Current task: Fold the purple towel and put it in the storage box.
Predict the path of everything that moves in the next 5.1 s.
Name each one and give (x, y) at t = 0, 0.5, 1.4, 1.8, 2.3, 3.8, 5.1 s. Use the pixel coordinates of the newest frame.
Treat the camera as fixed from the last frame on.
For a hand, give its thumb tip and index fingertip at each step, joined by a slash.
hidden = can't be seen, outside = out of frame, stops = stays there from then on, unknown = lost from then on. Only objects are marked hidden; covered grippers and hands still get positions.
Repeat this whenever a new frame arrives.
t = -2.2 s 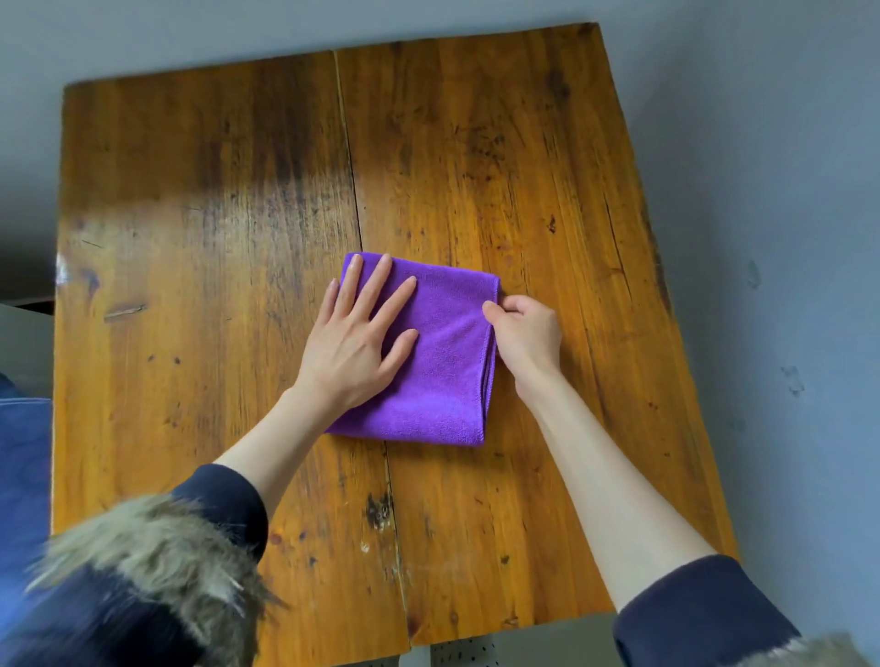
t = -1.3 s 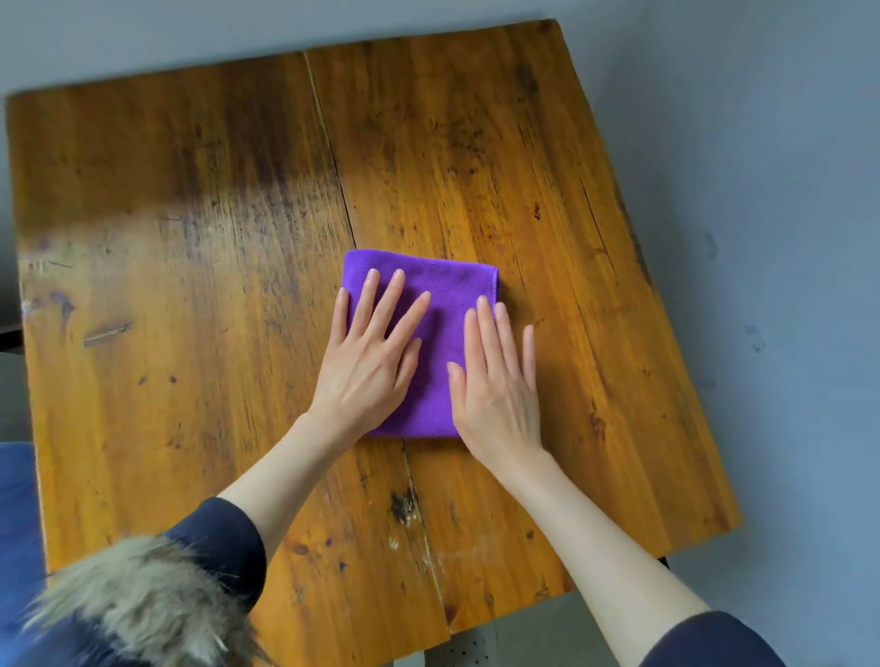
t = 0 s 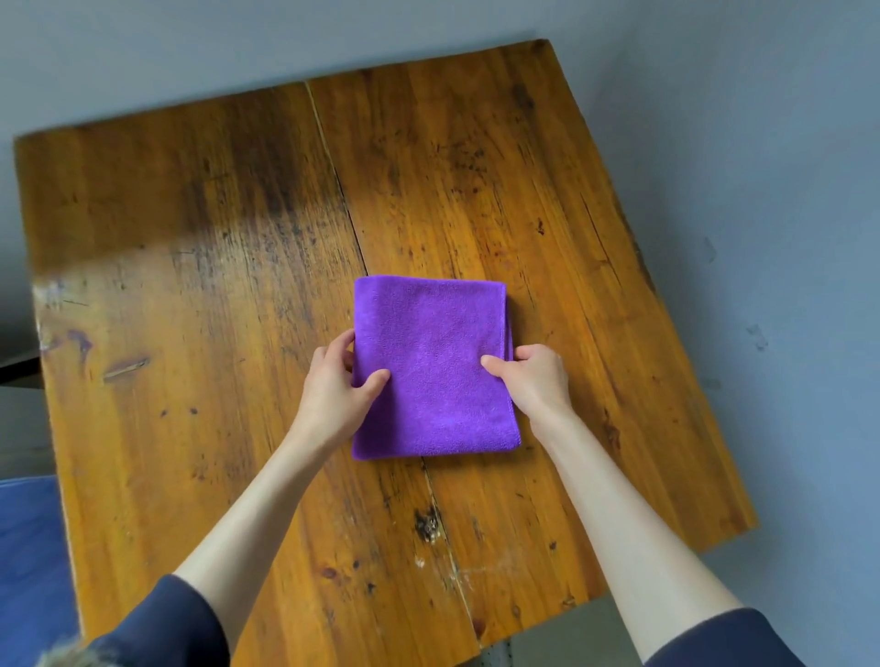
purple towel: (433, 366) (428, 410) hidden hidden outside outside hidden
left hand: (385, 371)/(360, 326) (374, 436)/(367, 374) unknown
right hand: (482, 353)/(499, 357) (482, 398)/(476, 378) unknown

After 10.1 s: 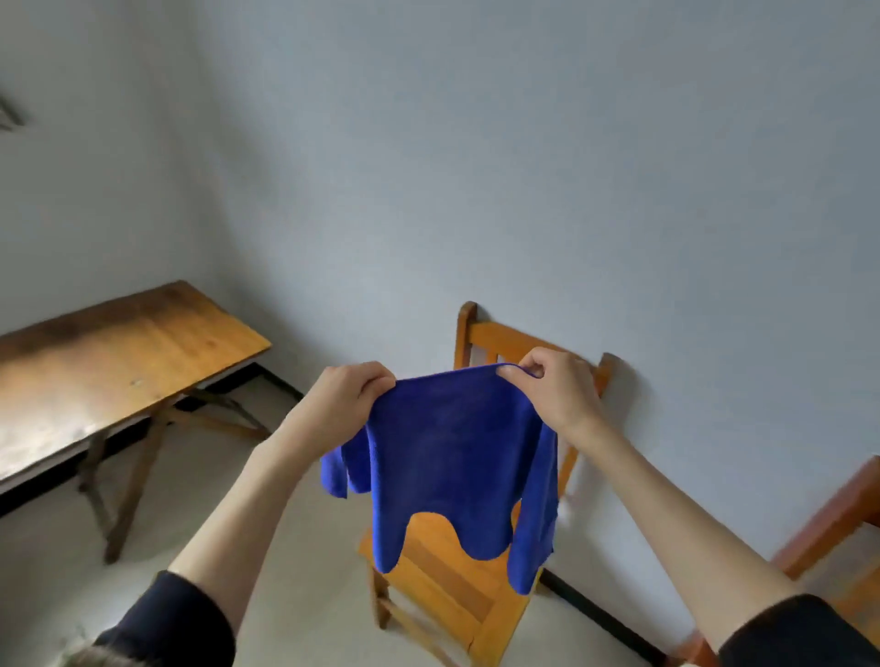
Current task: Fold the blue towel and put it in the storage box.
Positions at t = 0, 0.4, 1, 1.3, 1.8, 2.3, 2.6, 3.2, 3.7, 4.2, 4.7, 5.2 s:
blue towel: (451, 461) (205, 460) (94, 388) (78, 374) (90, 354) (117, 353) (122, 352) (126, 358) (79, 359) (92, 371) stops
left hand: (386, 371)/(397, 393) (112, 378)/(131, 379) outside outside outside (12, 332)/(13, 337) (25, 346)/(27, 345) (9, 406)/(10, 401) outside (6, 408)/outside (11, 398)/outside (13, 395)/outside
right hand: (496, 364)/(515, 382) (250, 336)/(261, 341) (145, 310)/(162, 317) (138, 293)/(138, 300) (144, 287)/(147, 292) (138, 290)/(144, 295) (136, 297)/(140, 294) (76, 385)/(77, 368) (73, 390)/(75, 367) (70, 391)/(75, 367) (48, 384)/(57, 367) (51, 368)/(65, 354)

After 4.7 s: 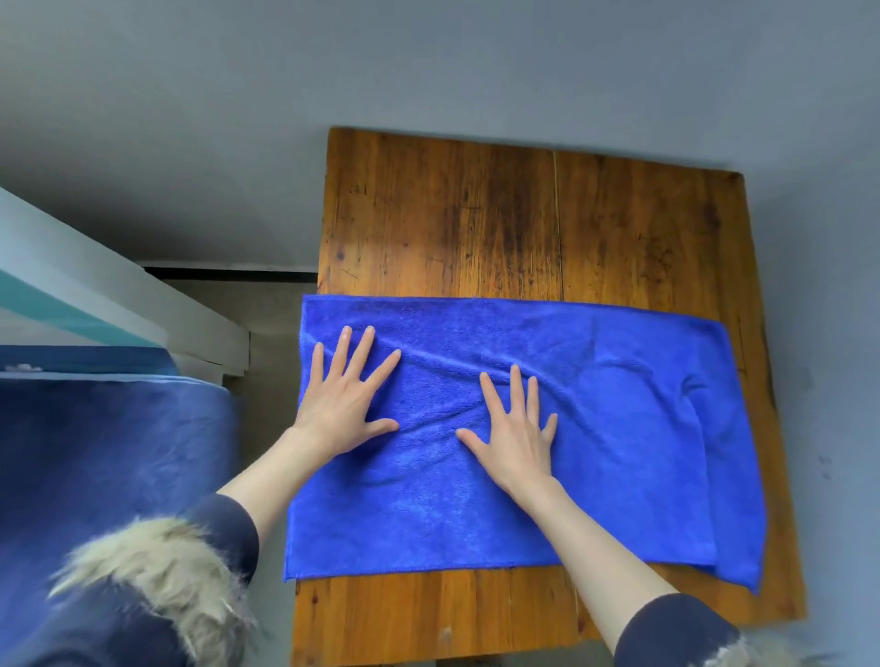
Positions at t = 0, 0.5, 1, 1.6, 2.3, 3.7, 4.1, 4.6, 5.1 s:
blue towel: (529, 440) (529, 440) (529, 440) (580, 434) (594, 438) (603, 433) (598, 431) (608, 431) (583, 468)
left hand: (402, 420)/(396, 343) (404, 395)/(405, 307) (570, 462)/(574, 406) (628, 491)/(648, 430) (718, 463)/(700, 442) (720, 487)/(718, 485) (719, 493)/(718, 492) (698, 493)/(707, 494) (611, 525)/(621, 540)
right hand: (460, 426)/(486, 370) (476, 359)/(503, 313) (720, 432)/(724, 415) (794, 454)/(798, 465) (783, 439)/(760, 444) (806, 380)/(814, 365) (779, 353)/(766, 365) (793, 338)/(789, 350) (732, 316)/(727, 319)

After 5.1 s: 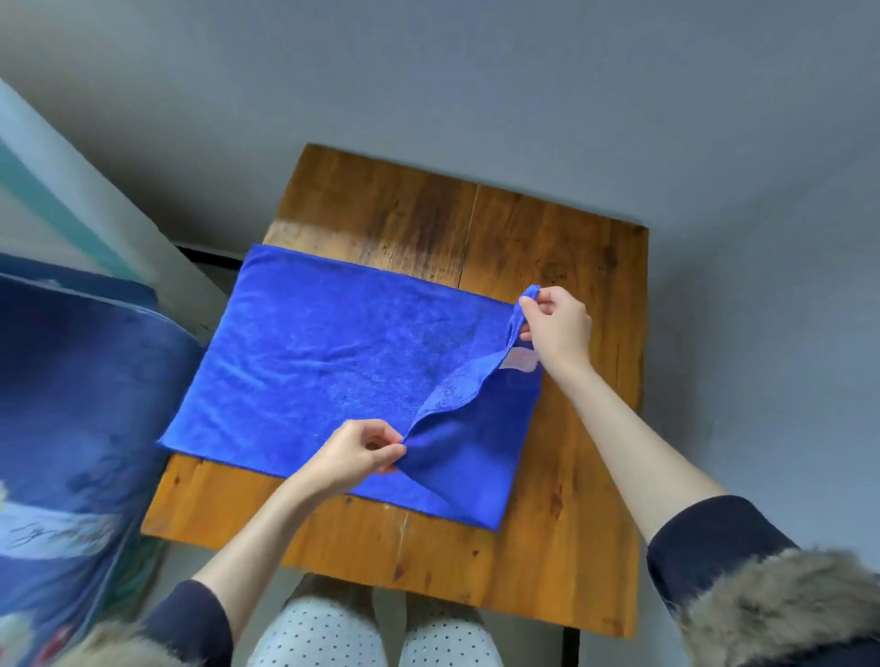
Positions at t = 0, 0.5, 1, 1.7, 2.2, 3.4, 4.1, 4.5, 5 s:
blue towel: (378, 385) (294, 373) (312, 372) (389, 411) (410, 459) (418, 445) (418, 450) (414, 445) (395, 331)
left hand: (403, 448)/(399, 455) (184, 417)/(181, 420) (211, 422)/(207, 408) (291, 377)/(293, 355) (329, 371)/(343, 358) (309, 333)/(311, 339) (329, 335)/(327, 338) (314, 329)/(315, 334) (256, 208)/(258, 214)
right hand: (527, 293)/(526, 297) (297, 227)/(299, 230) (358, 319)/(368, 295) (469, 420)/(483, 397) (508, 462)/(516, 478) (542, 343)/(535, 347) (510, 336)/(509, 336) (529, 332)/(521, 332) (595, 265)/(591, 260)

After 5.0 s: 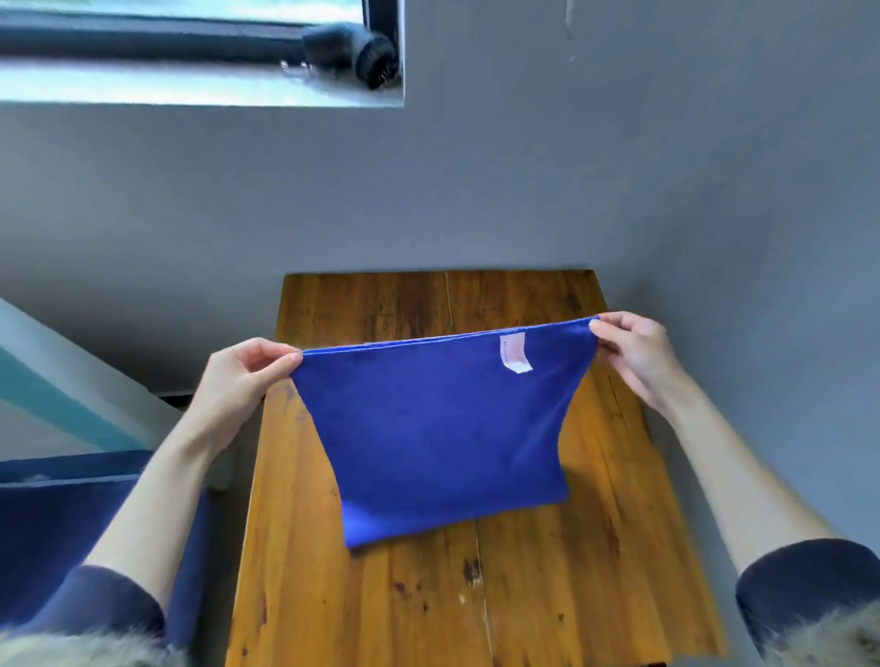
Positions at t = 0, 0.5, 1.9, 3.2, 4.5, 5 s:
blue towel: (447, 426) (441, 317) (427, 353) (472, 519) (464, 478) (461, 477)
left hand: (298, 355)/(301, 360) (219, 263)/(215, 257) (232, 266)/(247, 271) (342, 524)/(347, 528) (359, 423)/(362, 428) (358, 420)/(358, 424)
right hand: (589, 324)/(585, 323) (646, 226)/(656, 224) (606, 234)/(588, 239) (608, 491)/(592, 490) (564, 418)/(554, 418) (558, 415)/(552, 414)

